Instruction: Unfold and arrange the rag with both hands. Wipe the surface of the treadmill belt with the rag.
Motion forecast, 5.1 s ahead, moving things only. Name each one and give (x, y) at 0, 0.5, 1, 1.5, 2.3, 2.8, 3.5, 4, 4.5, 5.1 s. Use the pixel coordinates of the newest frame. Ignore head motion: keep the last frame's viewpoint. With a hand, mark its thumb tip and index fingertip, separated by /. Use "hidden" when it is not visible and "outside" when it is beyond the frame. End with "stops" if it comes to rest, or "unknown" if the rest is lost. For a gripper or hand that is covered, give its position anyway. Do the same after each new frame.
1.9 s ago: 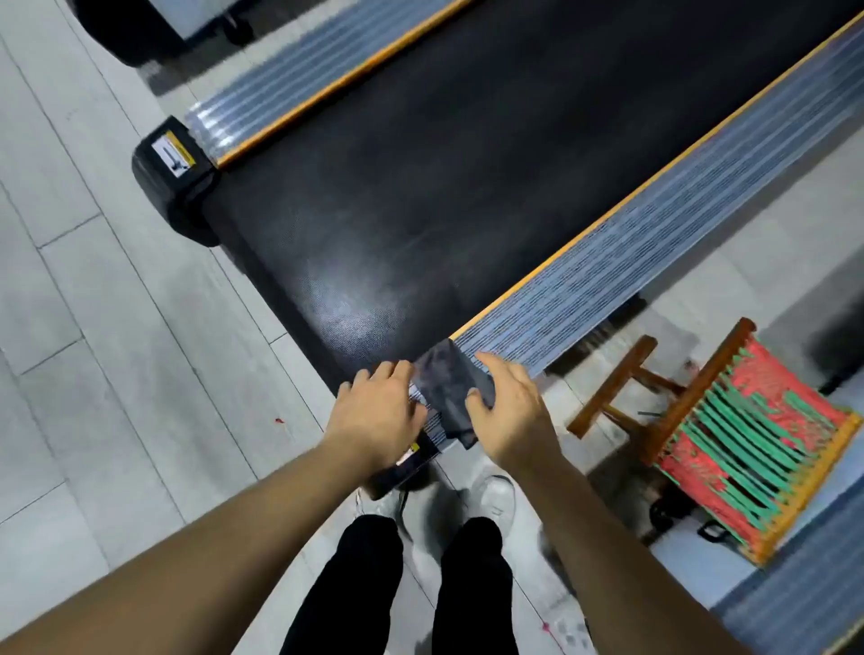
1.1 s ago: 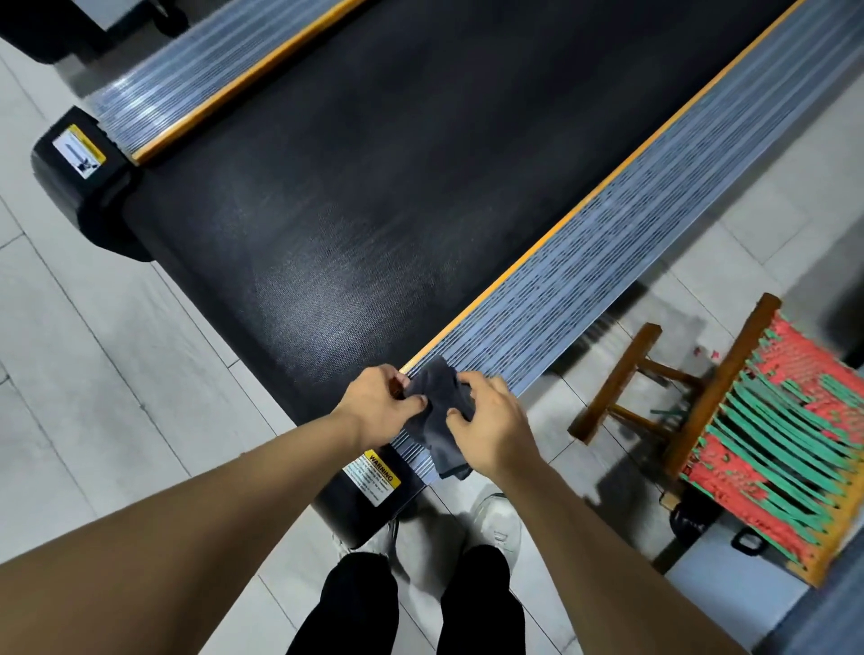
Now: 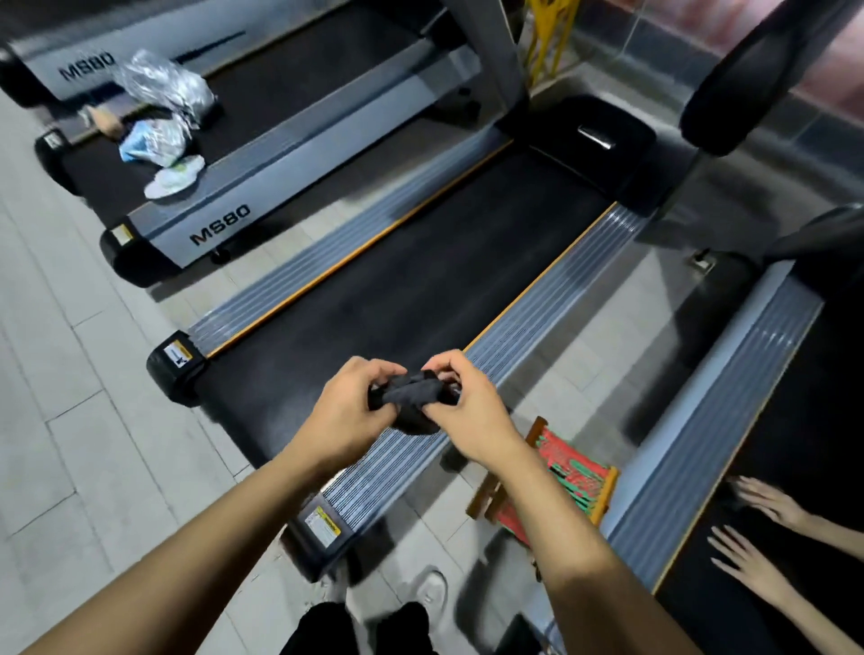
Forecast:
dark gray rag: (413, 397) (419, 306) (364, 244) (346, 237) (458, 270) (520, 240) (543, 164) (534, 177) (524, 175) (513, 157)
left hand: (394, 408)/(406, 374) (405, 286)/(394, 282) (348, 232)/(335, 227) (338, 230)/(324, 232) (451, 261)/(447, 269) (504, 231)/(510, 235) (513, 197)/(506, 186) stops
right hand: (429, 410)/(425, 376) (433, 300)/(445, 268) (376, 287)/(379, 247) (364, 271)/(358, 233) (471, 280)/(462, 266) (524, 245)/(520, 234) (545, 174)/(546, 161) (528, 189)/(525, 172) (529, 184)/(523, 173) (519, 167)/(511, 157)

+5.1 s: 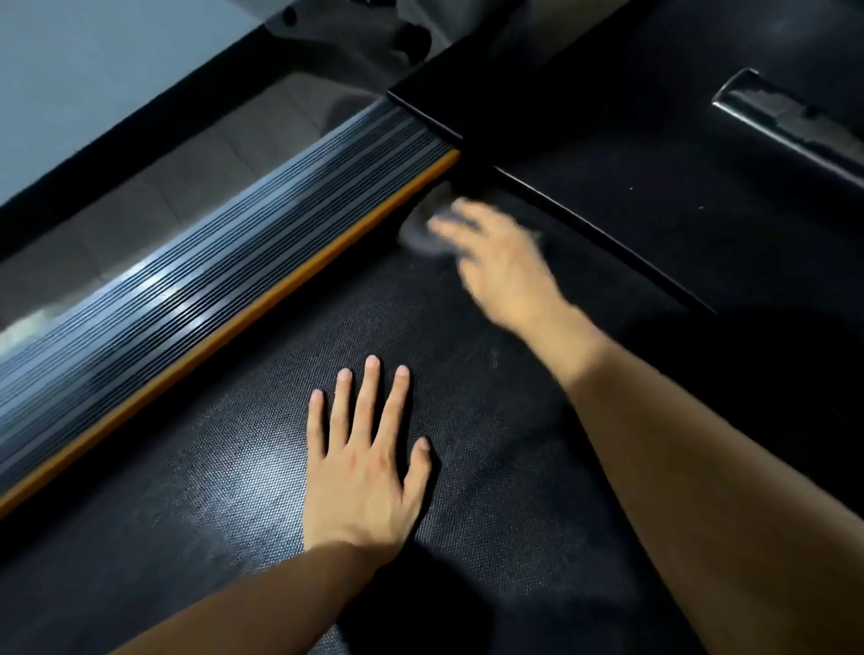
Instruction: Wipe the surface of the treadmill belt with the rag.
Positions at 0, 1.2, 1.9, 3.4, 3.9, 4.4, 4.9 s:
dark gray rag: (448, 227) (533, 271) (479, 387) (660, 459) (780, 441) (790, 428) (590, 538)
left hand: (419, 440)/(396, 375) (420, 437)/(394, 371) (416, 438)/(393, 371) (420, 439)/(393, 374) (422, 442)/(395, 374) (421, 440)/(396, 374) (357, 498)/(338, 416)
right hand: (469, 265)/(441, 226) (534, 314)/(519, 267) (499, 438)/(467, 385) (677, 512)/(661, 455) (810, 498)/(779, 437) (819, 480)/(801, 421) (602, 604)/(598, 534)

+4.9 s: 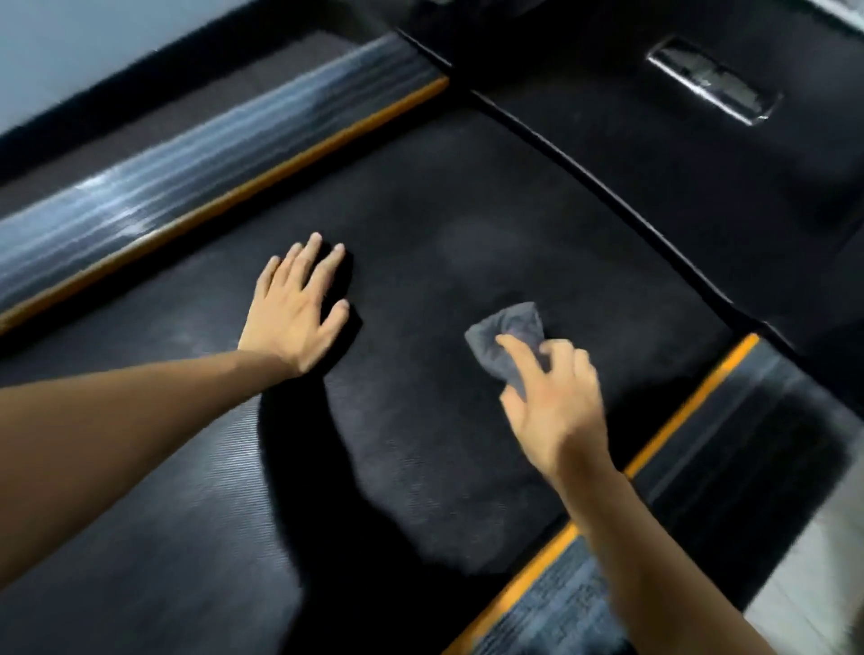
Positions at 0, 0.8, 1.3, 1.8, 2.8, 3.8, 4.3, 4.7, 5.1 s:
dark gray rag: (510, 344) (347, 169) (374, 177) (418, 215) (449, 252) (441, 306) (507, 341) (528, 359) (382, 499)
left hand: (342, 301)/(334, 251) (250, 324)/(224, 273) (242, 321)/(210, 273) (241, 318)/(212, 273) (239, 312)/(217, 274) (298, 490)/(268, 426) stops
right hand: (514, 392)/(516, 341) (352, 200)/(345, 165) (381, 210)/(376, 172) (426, 253)/(420, 212) (458, 290)/(451, 248) (449, 344)/(436, 300) (511, 383)/(507, 336) (530, 402)/(525, 346) (421, 549)/(378, 492)

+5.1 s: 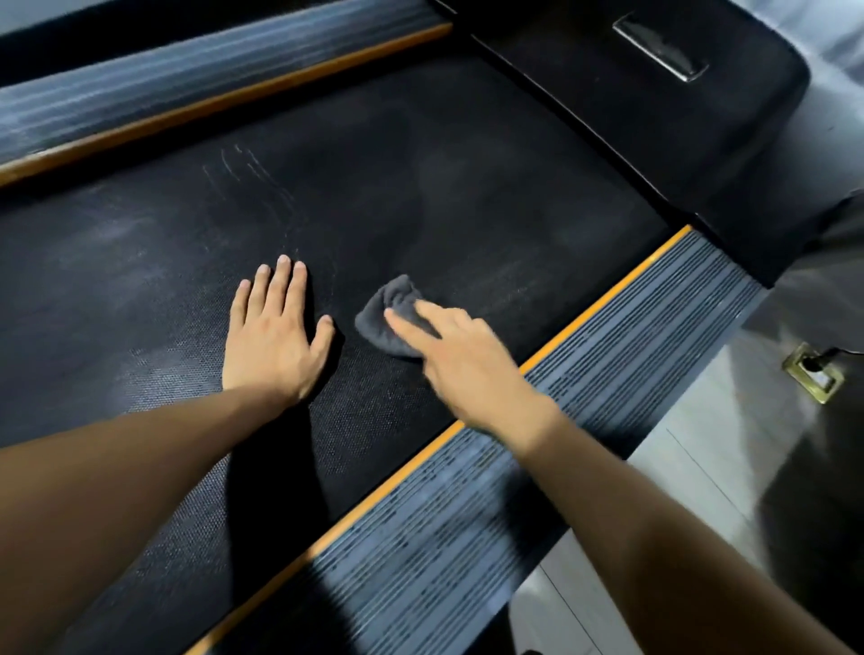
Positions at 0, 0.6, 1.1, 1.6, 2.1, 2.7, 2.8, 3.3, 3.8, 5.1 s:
dark gray rag: (400, 320) (372, 340) (281, 216) (195, 149) (206, 163) (169, 237) (178, 237) (177, 271) (186, 308) (372, 293)
left hand: (326, 316)/(294, 268) (321, 318)/(296, 272) (143, 283)/(137, 237) (143, 282)/(133, 234) (140, 279)/(113, 230) (138, 278)/(104, 231) (137, 278)/(104, 229) (134, 281)/(108, 232) (135, 276)/(109, 230) (218, 439)/(198, 377)
right hand: (431, 366)/(398, 311) (397, 388)/(361, 329) (301, 256)/(277, 202) (209, 192)/(195, 157) (221, 211)/(208, 170) (199, 276)/(175, 239) (217, 276)/(182, 235) (204, 318)/(170, 270) (215, 345)/(185, 302) (357, 315)/(367, 275)

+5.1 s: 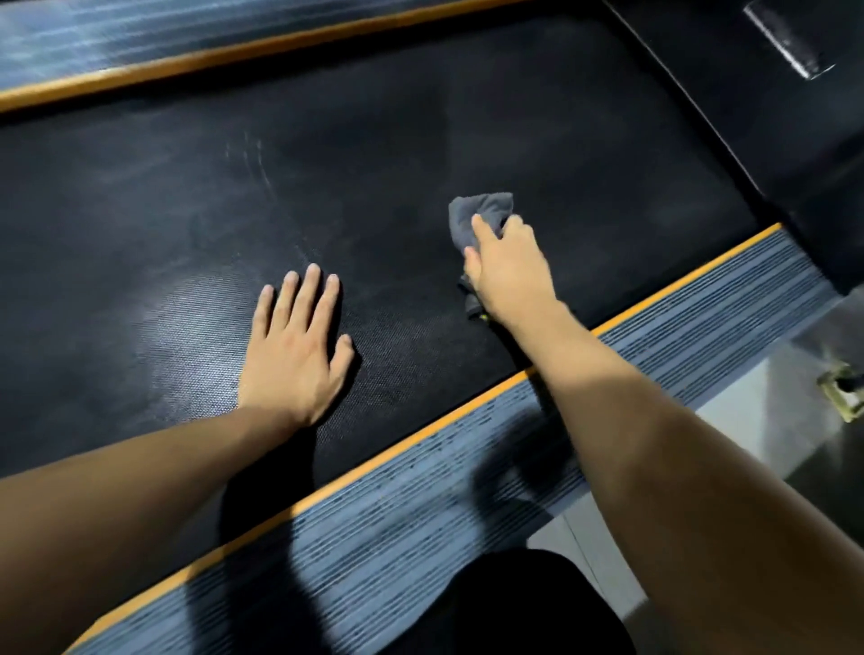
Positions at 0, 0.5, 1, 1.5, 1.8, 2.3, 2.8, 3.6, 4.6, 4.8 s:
dark gray rag: (482, 235) (552, 266) (532, 273) (423, 297) (469, 248) (495, 236) (303, 230) (142, 118) (134, 209) (325, 159)
left hand: (342, 335)/(328, 281) (333, 329)/(325, 278) (332, 329)/(325, 279) (331, 330)/(326, 279) (332, 330)/(325, 280) (324, 337)/(323, 286) (104, 261)/(89, 213) (99, 254)/(79, 202) (98, 253)/(54, 199) (96, 252)/(53, 199)
right hand: (466, 252)/(479, 218) (554, 291)/(555, 257) (532, 310)/(537, 269) (442, 347)/(436, 299) (459, 286)/(461, 253) (484, 266)/(492, 230) (310, 264)/(306, 225) (167, 148)/(151, 113) (162, 249)/(130, 204) (322, 192)/(323, 153)

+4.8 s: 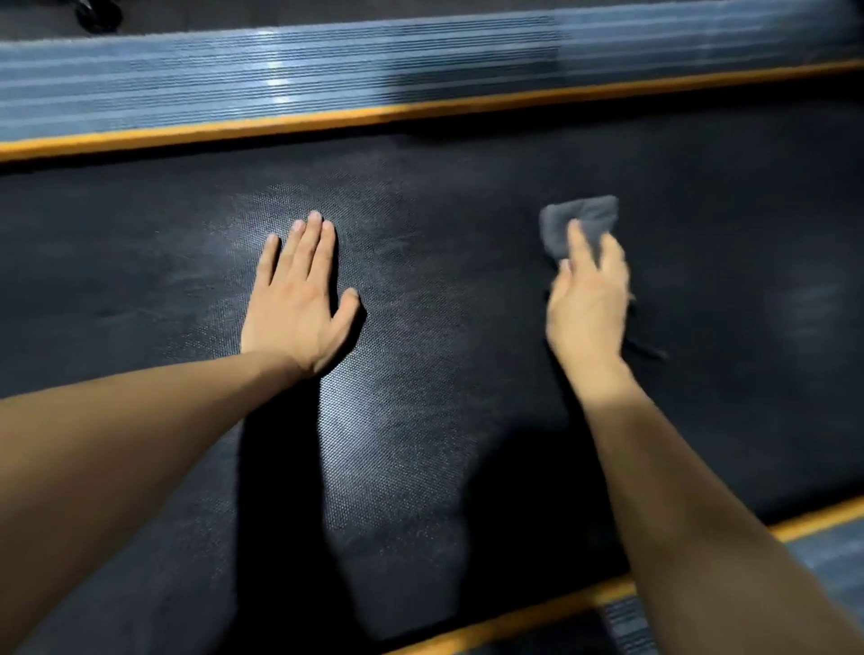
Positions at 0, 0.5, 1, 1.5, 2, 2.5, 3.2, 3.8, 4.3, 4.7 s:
dark gray rag: (581, 234) (508, 274) (400, 350) (632, 311) (559, 397) (446, 471) (516, 486) (440, 490) (357, 286) (385, 154)
left hand: (349, 286)/(323, 226) (348, 285)/(321, 225) (350, 286)/(325, 225) (355, 304)/(319, 259) (389, 493)/(369, 424) (381, 495)/(366, 423) (381, 494)/(366, 424) (376, 500)/(364, 429) (217, 343)/(204, 284) (207, 327)/(194, 266)
right hand: (566, 266)/(578, 227) (510, 312)/(512, 269) (408, 402)/(397, 343) (617, 349)/(627, 305) (574, 444)/(561, 393) (480, 513)/(450, 470) (532, 530)/(529, 489) (445, 532)/(437, 489) (368, 320)/(365, 291) (377, 184)/(387, 144)

